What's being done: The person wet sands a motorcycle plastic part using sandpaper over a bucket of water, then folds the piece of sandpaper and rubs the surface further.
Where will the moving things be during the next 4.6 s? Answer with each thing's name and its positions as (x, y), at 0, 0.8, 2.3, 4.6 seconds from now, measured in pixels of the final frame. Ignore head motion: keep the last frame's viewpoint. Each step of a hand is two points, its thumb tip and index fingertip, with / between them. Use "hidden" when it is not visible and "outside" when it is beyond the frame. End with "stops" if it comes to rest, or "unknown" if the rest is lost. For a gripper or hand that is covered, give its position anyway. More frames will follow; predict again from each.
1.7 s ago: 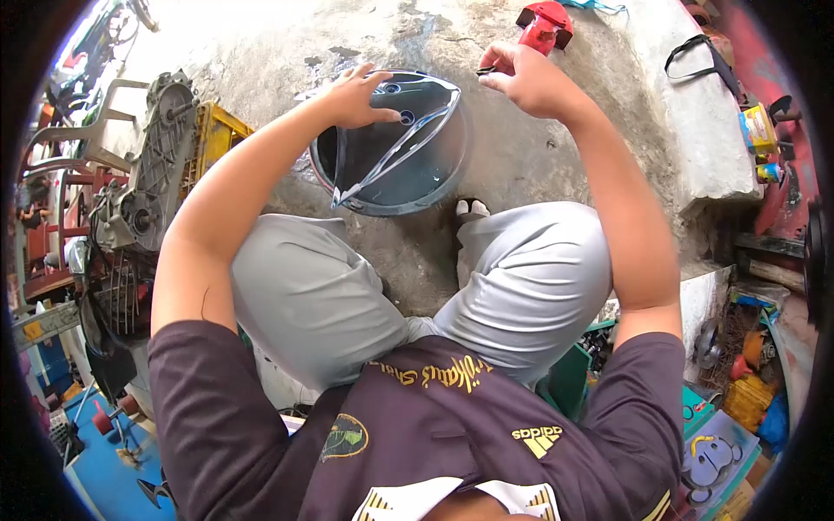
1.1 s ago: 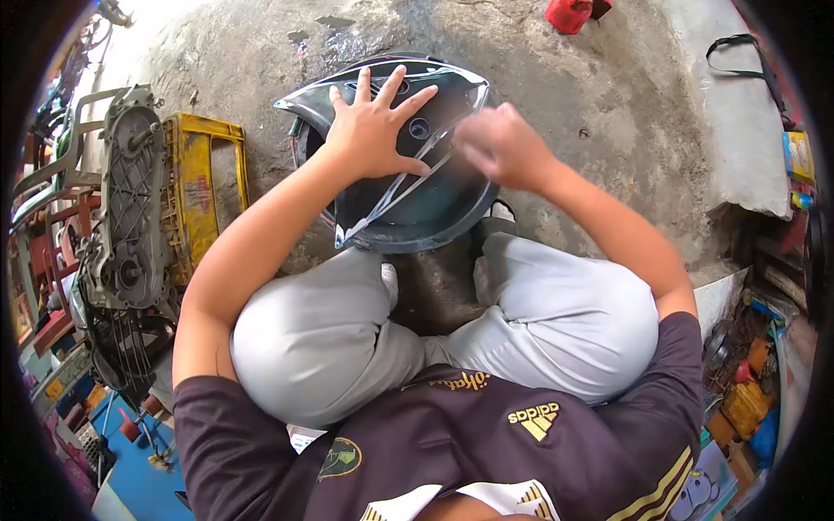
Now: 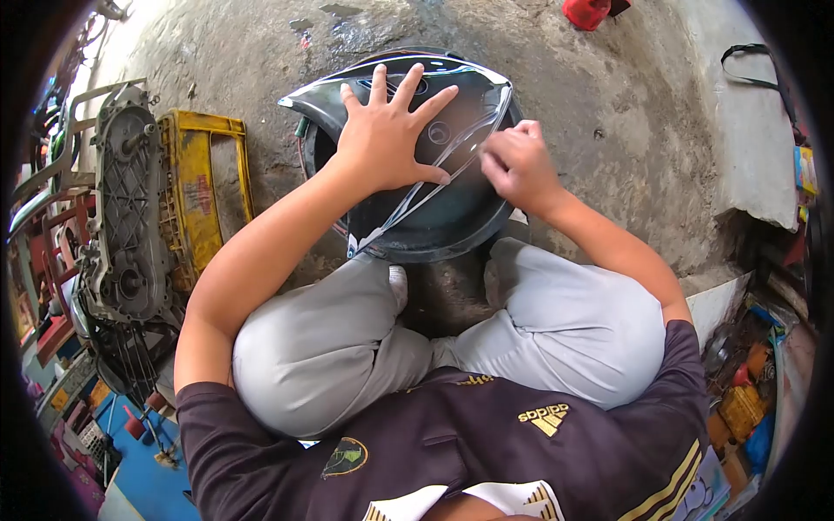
right hand: (483, 157)/(488, 155) (475, 170)/(477, 167) (486, 174)/(481, 168) (500, 152)/(498, 146)

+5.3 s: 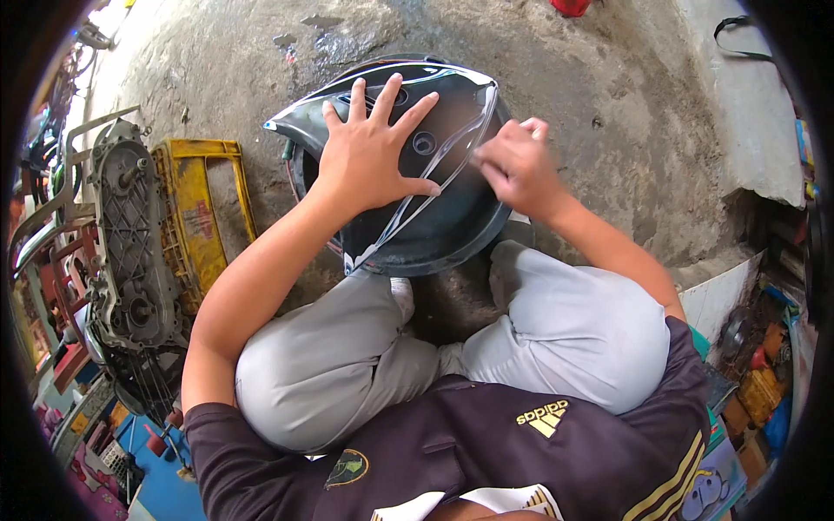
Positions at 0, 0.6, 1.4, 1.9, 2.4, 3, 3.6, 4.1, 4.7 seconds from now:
small piece of sandpaper: (474, 159) (477, 157) (481, 151) (473, 153) (471, 161) (481, 144) (470, 161) (473, 160) (487, 135)

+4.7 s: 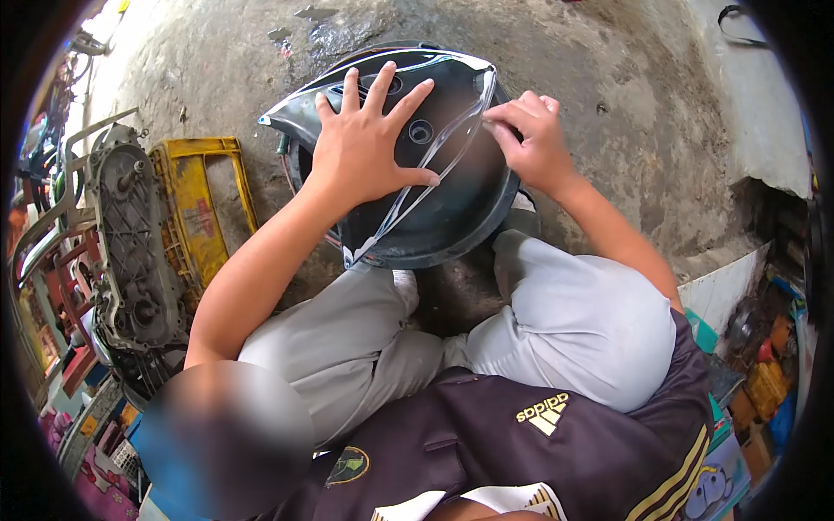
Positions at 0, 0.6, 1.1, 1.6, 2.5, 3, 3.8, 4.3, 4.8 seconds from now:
small piece of sandpaper: (486, 122) (470, 144) (463, 151) (463, 150) (469, 139) (475, 134) (450, 169) (458, 154) (459, 153)
right hand: (485, 139)/(482, 133) (478, 150)/(473, 147) (473, 156)/(469, 151) (477, 149)/(473, 144) (475, 147)/(471, 143) (475, 148)/(474, 143) (464, 173)/(458, 168) (461, 167)/(463, 161) (463, 166)/(466, 162)

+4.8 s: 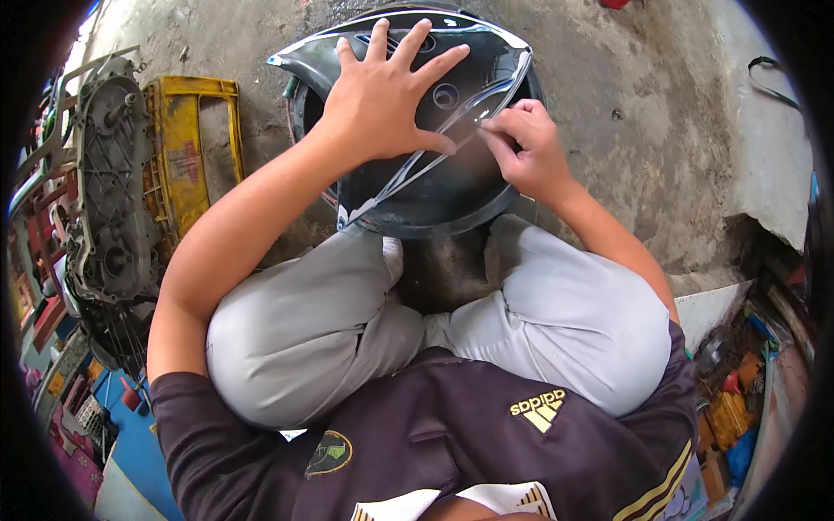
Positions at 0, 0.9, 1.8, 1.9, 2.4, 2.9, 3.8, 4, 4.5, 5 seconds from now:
small piece of sandpaper: (482, 126) (487, 122) (483, 137) (488, 117) (482, 135) (488, 128) (485, 133) (497, 116) (498, 108) (510, 99)
right hand: (484, 140)/(488, 137) (486, 137)/(490, 135) (489, 139)/(493, 137) (490, 134)/(495, 133) (485, 143)/(491, 141) (488, 134)/(493, 133) (492, 138)/(496, 137) (491, 130)/(497, 128) (497, 122)/(502, 121) (499, 125)/(504, 123)

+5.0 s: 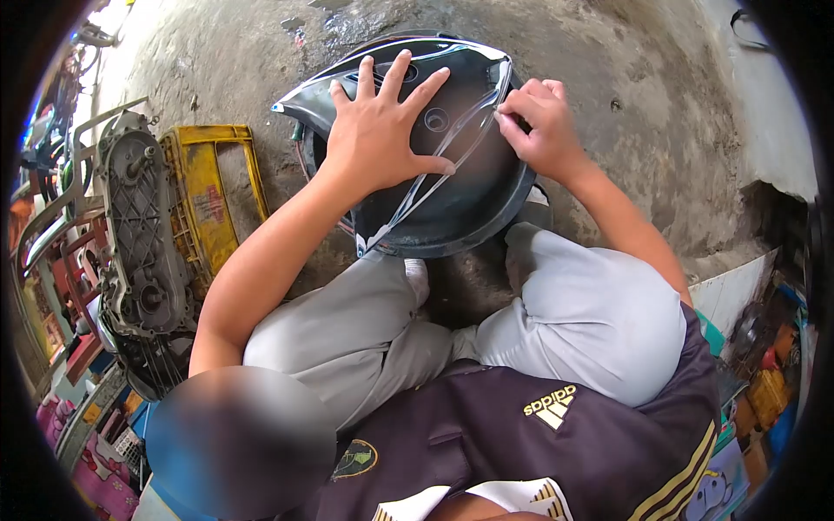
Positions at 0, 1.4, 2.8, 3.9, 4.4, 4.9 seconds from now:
black motorcycle plastic panel with shiny edges: (407, 126) hidden (408, 124) (401, 126) (401, 127) (387, 135)
small piece of sandpaper: (498, 112) (487, 134) (487, 134) (488, 119) (503, 95) (487, 124)
right hand: (493, 138)/(496, 136) (495, 133)/(497, 130) (501, 134)/(497, 130) (497, 123)/(496, 119) (503, 114)/(505, 113) (497, 130)/(501, 130)

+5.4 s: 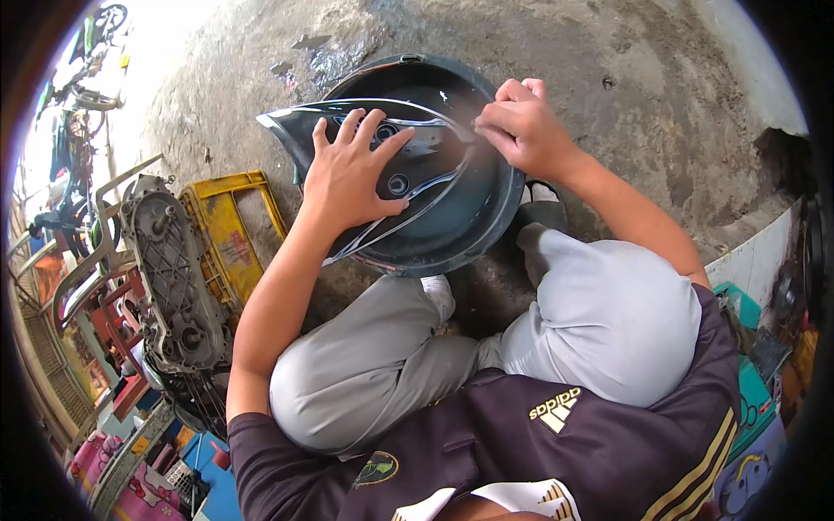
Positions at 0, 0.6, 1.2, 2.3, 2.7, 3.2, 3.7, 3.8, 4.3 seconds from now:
black motorcycle plastic panel with shiny edges: (374, 167) (397, 155) (404, 153) (404, 154) (404, 153) (404, 152) (404, 151) (404, 150) hidden
small piece of sandpaper: (476, 126) (533, 93) (512, 111) (514, 113) (514, 113) (504, 129) (505, 132) (521, 103) (515, 109)
left hand: (397, 201)/(411, 128) (424, 175)/(432, 96) (432, 173)/(441, 95) (434, 173)/(441, 94) unknown
right hand: (482, 132)/(484, 129) (536, 100)/(528, 81) (515, 121)/(512, 111) (520, 123)/(515, 115) (522, 122)/(517, 116) (516, 124)/(515, 117) (517, 132)/(520, 125) (521, 125)/(523, 117) (514, 132)/(511, 123)

